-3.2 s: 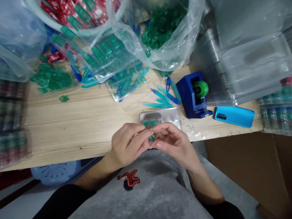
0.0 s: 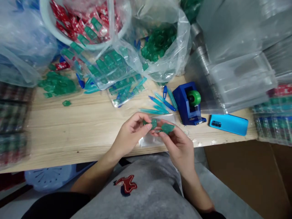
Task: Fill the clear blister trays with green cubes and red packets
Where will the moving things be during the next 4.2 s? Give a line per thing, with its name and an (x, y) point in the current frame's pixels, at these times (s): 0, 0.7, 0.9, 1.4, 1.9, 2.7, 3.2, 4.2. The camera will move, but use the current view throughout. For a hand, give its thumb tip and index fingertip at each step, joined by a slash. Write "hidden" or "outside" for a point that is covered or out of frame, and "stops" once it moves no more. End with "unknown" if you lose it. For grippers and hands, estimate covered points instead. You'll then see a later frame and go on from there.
handful of green cubes: (153, 124) (149, 132) (149, 135) (146, 139) (125, 125) (140, 136) (142, 142) (150, 156)
green cube: hidden hidden hidden (155, 139) (168, 128) (161, 126) stops
left hand: (151, 125)/(149, 124) (151, 136)/(154, 128) (148, 135)/(157, 130) (142, 140)/(152, 143) (128, 128)/(131, 119) (148, 140)/(144, 135) (148, 142)/(152, 139) (155, 157)/(155, 157)
right hand: (158, 132)/(157, 120) (155, 137)/(150, 121) (153, 143)/(153, 129) (156, 145)/(160, 137) (172, 131)/(167, 125) (149, 145)/(144, 129) (151, 146)/(148, 133) (157, 155)/(156, 155)

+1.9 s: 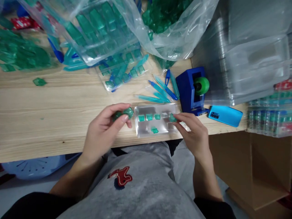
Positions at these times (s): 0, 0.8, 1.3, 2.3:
handful of green cubes: (124, 114) (144, 128) (146, 134) (153, 148)
green cube: (172, 118) (167, 116) stops
left hand: (128, 117)/(131, 107) (152, 132)/(149, 127) (151, 133)/(156, 131) (157, 149)/(158, 150)
right hand: (175, 122)/(171, 116) (153, 138)/(152, 120) (156, 139)/(156, 124) (162, 148)/(161, 149)

